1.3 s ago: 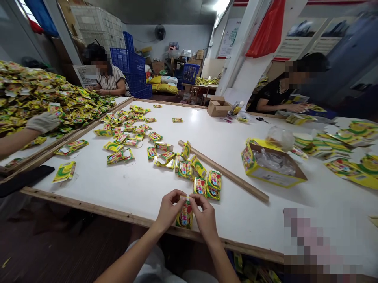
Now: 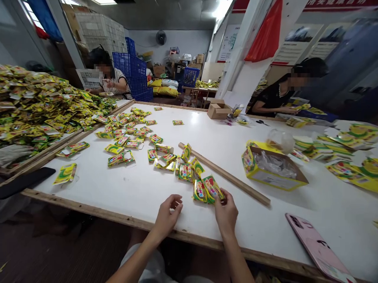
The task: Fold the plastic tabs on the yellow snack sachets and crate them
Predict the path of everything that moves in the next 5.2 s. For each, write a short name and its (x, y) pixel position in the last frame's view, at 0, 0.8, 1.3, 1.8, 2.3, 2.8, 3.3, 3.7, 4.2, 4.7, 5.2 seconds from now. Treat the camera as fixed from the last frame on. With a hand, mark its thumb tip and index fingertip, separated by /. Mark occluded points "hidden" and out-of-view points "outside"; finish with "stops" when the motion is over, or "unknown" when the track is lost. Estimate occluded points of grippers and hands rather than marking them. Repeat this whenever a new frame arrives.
yellow snack sachet: (213, 189) (187, 216) (187, 217) (190, 221) hidden hidden hidden hidden hidden hidden hidden
yellow snack sachet: (210, 197) (210, 197) (210, 197) (210, 197) (210, 197) (221, 202) (185, 214) (185, 214) (188, 216) (191, 219) (251, 243)
left hand: (182, 204)/(183, 199) (185, 208)/(186, 196) (188, 203)/(189, 203) (186, 210)/(187, 203) (187, 211)/(189, 210) (187, 210)/(187, 203) (186, 211)/(187, 203) (184, 207)/(186, 195) (188, 204)/(189, 201) (189, 203)/(190, 204) (183, 206)/(185, 201)
right hand: (215, 194)/(220, 189) (195, 204)/(195, 199) (192, 204)/(191, 203) (200, 212)/(197, 210) (228, 214)/(231, 208) (213, 212)/(223, 202) (194, 208)/(193, 204) (195, 204)/(193, 198) (194, 204)/(192, 201) (194, 206)/(193, 205) (245, 225)/(245, 225)

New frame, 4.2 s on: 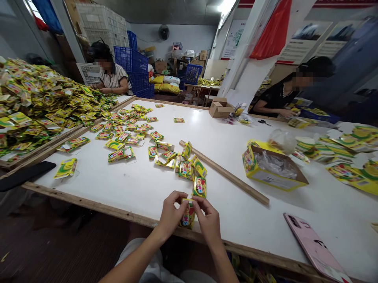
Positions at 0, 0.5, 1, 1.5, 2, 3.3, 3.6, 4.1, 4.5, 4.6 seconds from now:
yellow snack sachet: (188, 213) (189, 215) (252, 244) hidden hidden hidden hidden hidden hidden hidden
yellow snack sachet: (200, 186) (200, 186) (200, 186) (199, 187) (185, 208) (189, 215) (189, 213) (190, 215) hidden hidden
left hand: (188, 201)/(189, 198) (188, 201)/(189, 201) (182, 203)/(184, 199) (183, 206)/(186, 205) (185, 203)/(179, 190) (188, 204)/(188, 203) (188, 200)/(188, 202) (186, 208)/(187, 199) (186, 206)/(188, 204) (185, 207)/(187, 205)
right hand: (193, 201)/(191, 198) (194, 203)/(192, 202) (244, 223)/(243, 223) (193, 193)/(203, 184) (185, 217)/(192, 201) (192, 204)/(190, 202) (193, 200)/(192, 201) (198, 208)/(196, 208) (254, 234)/(255, 232) (227, 208)/(228, 201)

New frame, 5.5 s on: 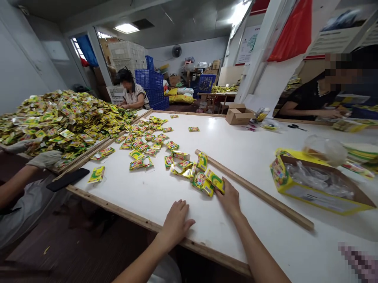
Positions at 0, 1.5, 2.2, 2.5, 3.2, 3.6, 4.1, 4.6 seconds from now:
yellow snack sachet: (215, 181) (203, 227) (205, 227) (204, 227) hidden hidden hidden hidden
yellow snack sachet: (207, 188) (207, 188) (207, 188) (207, 188) (216, 188) (225, 214) (214, 224) (211, 229)
left hand: (193, 222)/(192, 207) (205, 216)/(204, 209) (205, 211)/(206, 212) (204, 216)/(207, 216) (215, 201)/(216, 193) (220, 247)/(232, 238) (209, 224)/(209, 205) (207, 223)/(211, 217)
right hand: (216, 187)/(221, 178) (211, 217)/(207, 211) (209, 212)/(207, 214) (209, 220)/(207, 217) (292, 272)/(292, 268) (229, 219)/(236, 215) (220, 226)/(224, 212) (217, 221)/(216, 212)

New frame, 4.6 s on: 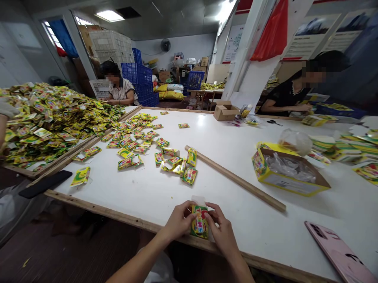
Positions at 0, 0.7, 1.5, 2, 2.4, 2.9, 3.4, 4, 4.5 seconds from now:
yellow snack sachet: (199, 220) (201, 222) (202, 222) (240, 244) hidden hidden hidden hidden hidden
yellow snack sachet: (182, 167) (182, 167) (182, 167) (182, 167) (183, 167) (200, 208) (197, 220) stops
left hand: (196, 215)/(200, 209) (199, 212)/(200, 205) (201, 207)/(203, 209) (194, 198)/(196, 193) (182, 171)/(184, 168) (197, 215)/(192, 200) (195, 210)/(197, 206) stops
right hand: (205, 212)/(204, 204) (208, 209)/(208, 207) (206, 208)/(205, 210) (245, 233)/(242, 231) unknown

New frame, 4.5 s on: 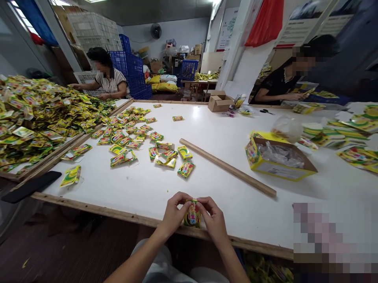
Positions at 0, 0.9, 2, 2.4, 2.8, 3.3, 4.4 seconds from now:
yellow snack sachet: (186, 169) (193, 172) (191, 214) (191, 212) (220, 223) hidden hidden
yellow snack sachet: hidden hidden (169, 155) (169, 155) (169, 155) (169, 156) (189, 211)
left hand: (191, 201)/(193, 200) (194, 179)/(192, 167) (192, 198)/(193, 196) (191, 195)/(193, 196) (187, 203)/(189, 194) (171, 160)/(169, 153) (187, 206)/(190, 196)
right hand: (198, 203)/(197, 203) (262, 238)/(261, 233) (196, 199)/(196, 198) (195, 196)/(195, 198) (228, 214)/(226, 212) (230, 229)/(229, 225) (197, 201)/(196, 197)

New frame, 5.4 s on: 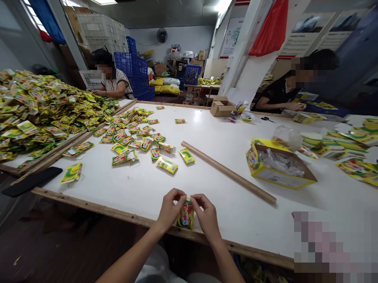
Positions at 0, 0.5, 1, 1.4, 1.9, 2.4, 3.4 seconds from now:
yellow snack sachet: (186, 214) (216, 228) hidden hidden hidden hidden hidden
yellow snack sachet: (167, 165) (167, 165) (176, 170) (185, 195) (187, 214) stops
left hand: (186, 196)/(187, 198) (177, 184)/(178, 180) (165, 166)/(165, 169) (185, 189)/(185, 191) (188, 204)/(186, 197) (187, 202)/(186, 199) (188, 197)/(190, 199)
right hand: (191, 198)/(191, 200) (221, 213)/(219, 213) (234, 226)/(233, 224) (185, 199)/(188, 186) (195, 205)/(197, 198) (193, 201)/(191, 202) (193, 200)/(192, 200)

